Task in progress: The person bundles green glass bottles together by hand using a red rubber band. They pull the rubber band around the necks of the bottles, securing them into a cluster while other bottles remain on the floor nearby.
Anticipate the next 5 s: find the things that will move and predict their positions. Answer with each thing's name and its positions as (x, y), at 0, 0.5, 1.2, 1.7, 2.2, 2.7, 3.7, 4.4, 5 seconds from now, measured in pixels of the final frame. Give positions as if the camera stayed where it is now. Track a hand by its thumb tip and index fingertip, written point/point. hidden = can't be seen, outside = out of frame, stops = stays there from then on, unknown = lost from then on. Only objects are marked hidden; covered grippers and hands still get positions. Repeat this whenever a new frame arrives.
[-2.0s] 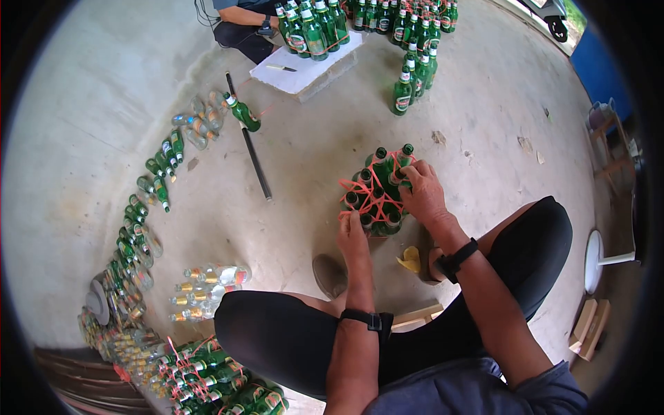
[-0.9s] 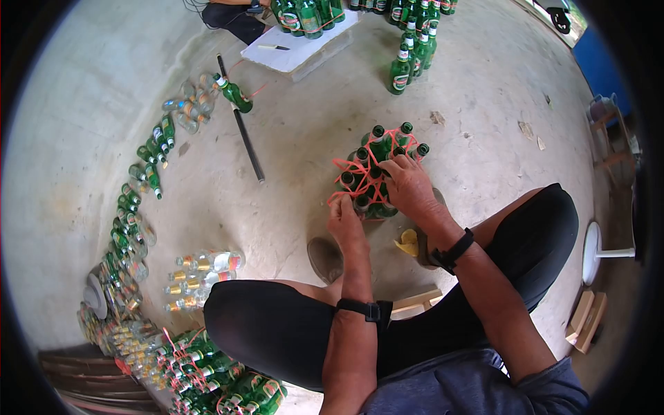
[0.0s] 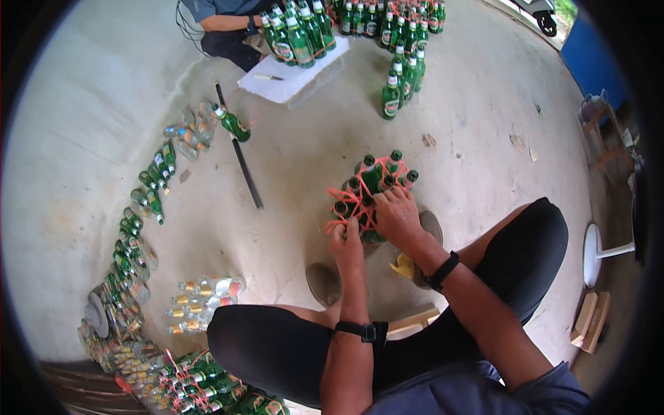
left hand: (351, 218)/(353, 230) (355, 219)/(357, 228) (354, 219)/(359, 227) (356, 223)/(357, 228) (367, 226)/(357, 222) stops

